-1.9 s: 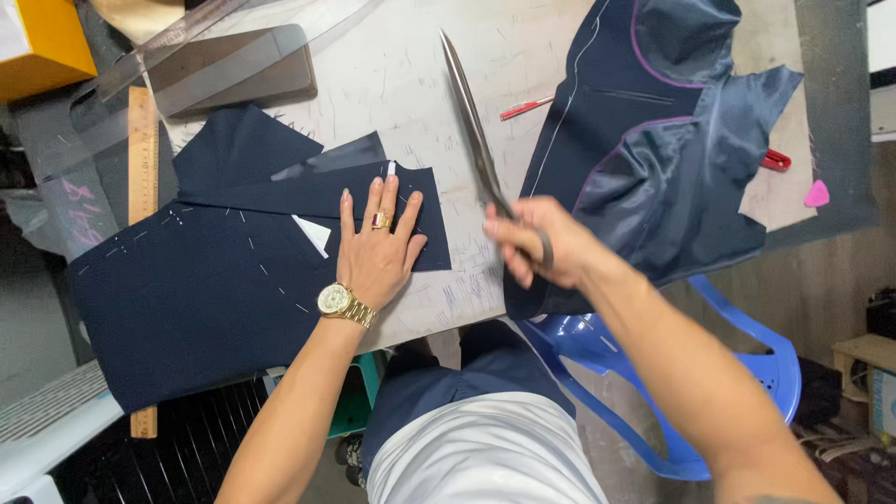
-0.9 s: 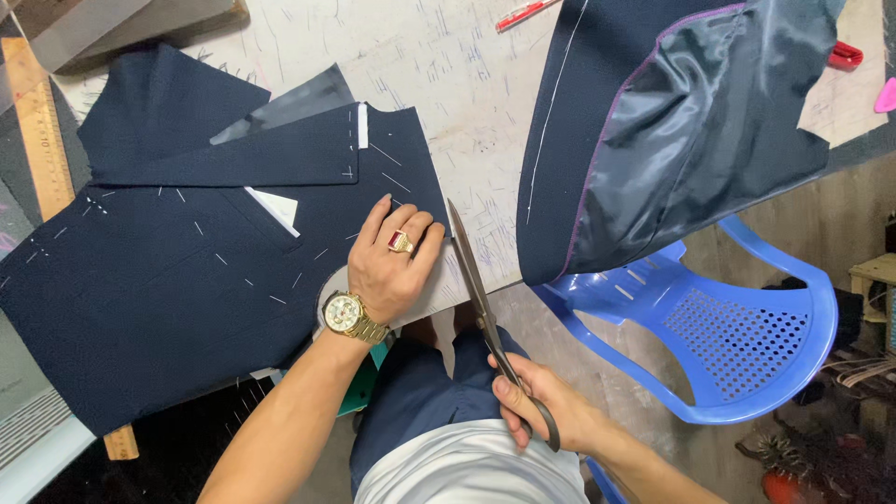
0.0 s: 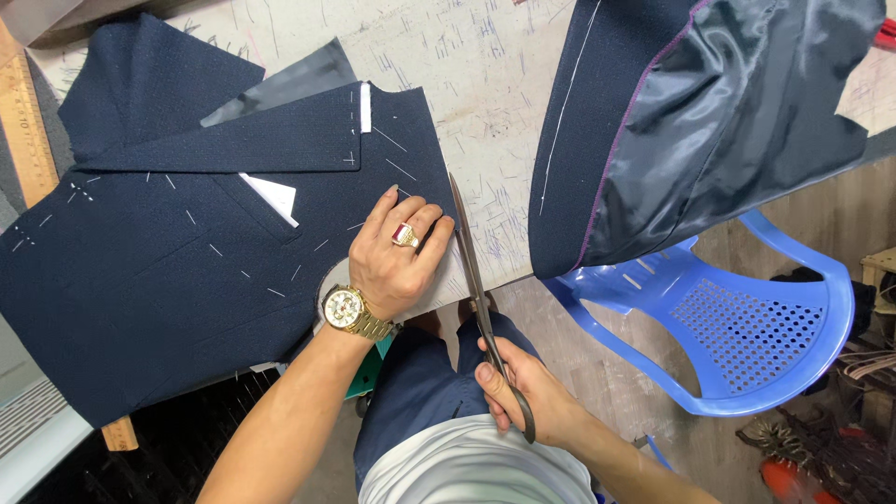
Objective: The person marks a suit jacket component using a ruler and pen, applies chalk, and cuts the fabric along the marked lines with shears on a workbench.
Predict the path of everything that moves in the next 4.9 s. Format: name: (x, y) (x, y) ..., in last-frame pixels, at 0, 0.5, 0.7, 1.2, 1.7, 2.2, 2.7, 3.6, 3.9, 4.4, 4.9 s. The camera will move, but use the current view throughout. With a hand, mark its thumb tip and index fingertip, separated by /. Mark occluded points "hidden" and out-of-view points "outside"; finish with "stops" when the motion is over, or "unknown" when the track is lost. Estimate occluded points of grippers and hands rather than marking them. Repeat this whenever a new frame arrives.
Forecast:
large metal tailor's shears: (479, 302) (481, 302) (482, 302) (479, 284) (477, 274) (477, 267) (472, 247) (466, 225) (503, 117) (502, 7) (502, 7)
navy jacket front panel with white pocket trim: (210, 249) (209, 248) (211, 247) (210, 244) (215, 240) (207, 241) (213, 237) (210, 240) (188, 251) (139, 279) (172, 264)
left hand: (437, 227)/(447, 223) (439, 226)/(449, 223) (439, 225)/(448, 222) (438, 224)/(449, 222) (440, 224)/(450, 220) (436, 223)/(446, 219) (441, 225)/(447, 219) (449, 228)/(447, 223) (380, 203)/(375, 196) (287, 221)/(241, 210) (434, 237)/(430, 221)
right hand: (479, 367)/(468, 350) (476, 365)/(469, 358) (476, 365)/(471, 364) (479, 351)/(470, 343) (469, 337)/(469, 337) (476, 333)/(469, 326) (463, 314)/(466, 314) (458, 293)/(458, 295) (510, 212)/(526, 160) (402, 275)/(390, 225) (430, 430)/(415, 406)

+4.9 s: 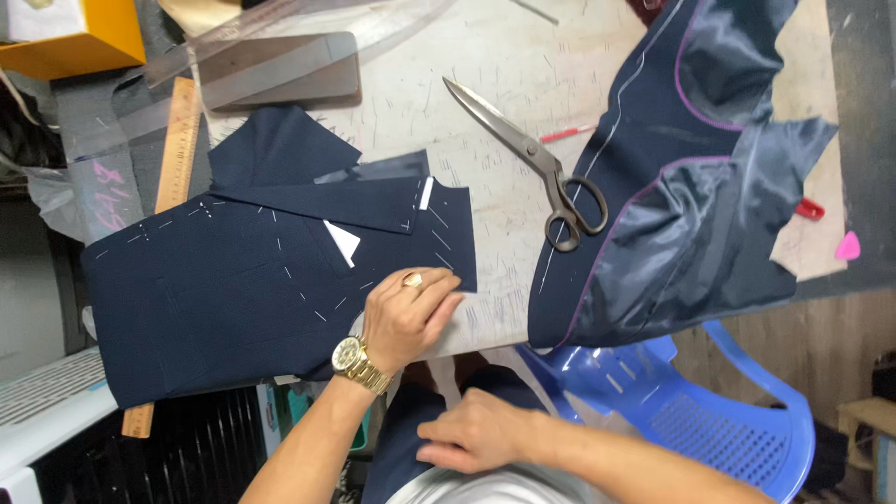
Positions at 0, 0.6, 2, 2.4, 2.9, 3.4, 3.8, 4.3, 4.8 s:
large metal tailor's shears: (533, 151) (458, 111) (541, 213) (536, 185) (526, 91) (505, 76) stops
navy jacket front panel with white pocket trim: (273, 273) (271, 279) (259, 286) (260, 282) (253, 282) (247, 271) (231, 261) (217, 262) (270, 277)
left hand: (460, 292)/(459, 279) (394, 269)/(399, 259) (388, 268)/(392, 260) (386, 269)/(392, 260) (379, 262)/(385, 248) (364, 160)/(355, 168) (369, 158)/(370, 171) (355, 163)/(357, 178) (220, 222)/(224, 204)
right hand: (423, 456)/(413, 434) (465, 134)/(472, 109) (444, 224)/(463, 220) (437, 217)/(457, 213) (442, 129)/(437, 102) (433, 180)/(423, 162) (391, 175)/(386, 159) (409, 301)/(403, 281) (424, 196)/(405, 182)

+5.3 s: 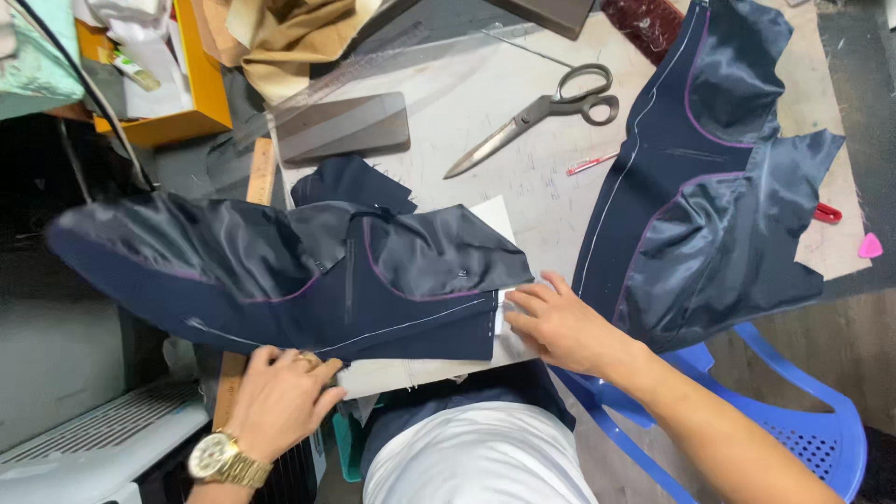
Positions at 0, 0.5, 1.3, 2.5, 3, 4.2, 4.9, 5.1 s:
navy jacket front panel with white pocket trim: (315, 280) (327, 280) (331, 286) (333, 280) (333, 294) stops
left hand: (345, 391)/(338, 364) (446, 270)/(452, 261) (436, 277)/(435, 283) (452, 262)/(458, 221) (429, 343)/(431, 335) (438, 290)/(440, 287) (428, 283)/(430, 281) (429, 283)/(431, 281)
right hand: (526, 331)/(510, 320) (472, 242)/(474, 225) (463, 272)/(459, 268) (522, 397)/(526, 392) (471, 273)/(463, 263) (463, 299)/(455, 284) (469, 295)/(466, 293) (467, 297)/(458, 290)

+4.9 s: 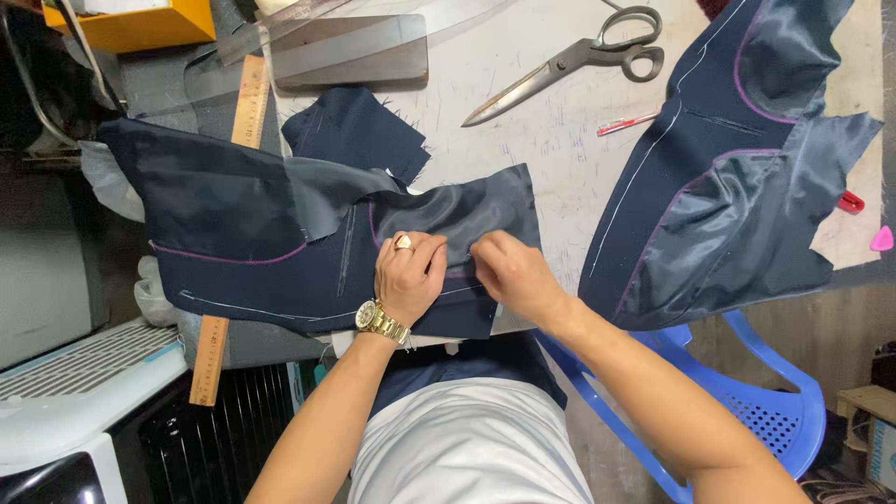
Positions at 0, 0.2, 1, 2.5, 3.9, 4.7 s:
large metal tailor's shears: (566, 63) (566, 63) (566, 63) (566, 63) (566, 63) (581, 140)
left hand: (441, 242)/(444, 241) (442, 243)/(445, 241) (445, 282)/(457, 268) (439, 273)/(457, 256) (436, 269)/(458, 257) (428, 280)/(453, 263)
right hand: (482, 259)/(480, 257) (479, 261)/(471, 253) (476, 242)/(472, 229) (491, 247)/(482, 227) (494, 249)/(489, 240) (515, 128)/(503, 118)

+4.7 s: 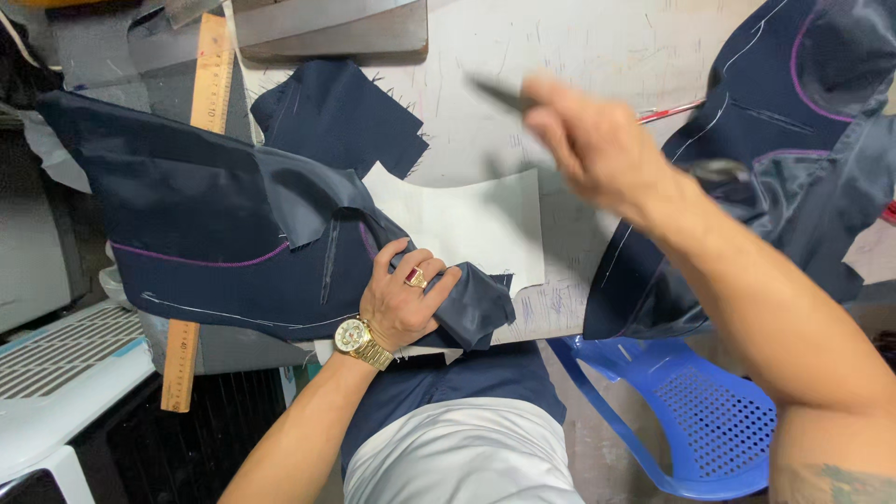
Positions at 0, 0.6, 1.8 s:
large metal tailor's shears: (609, 133) (610, 290) (575, 117)
left hand: (424, 286)/(453, 269) (431, 284)/(458, 271) (456, 312)/(443, 299)
right hand: (534, 120)/(519, 104) (526, 276)/(547, 286) (489, 130)/(509, 106)

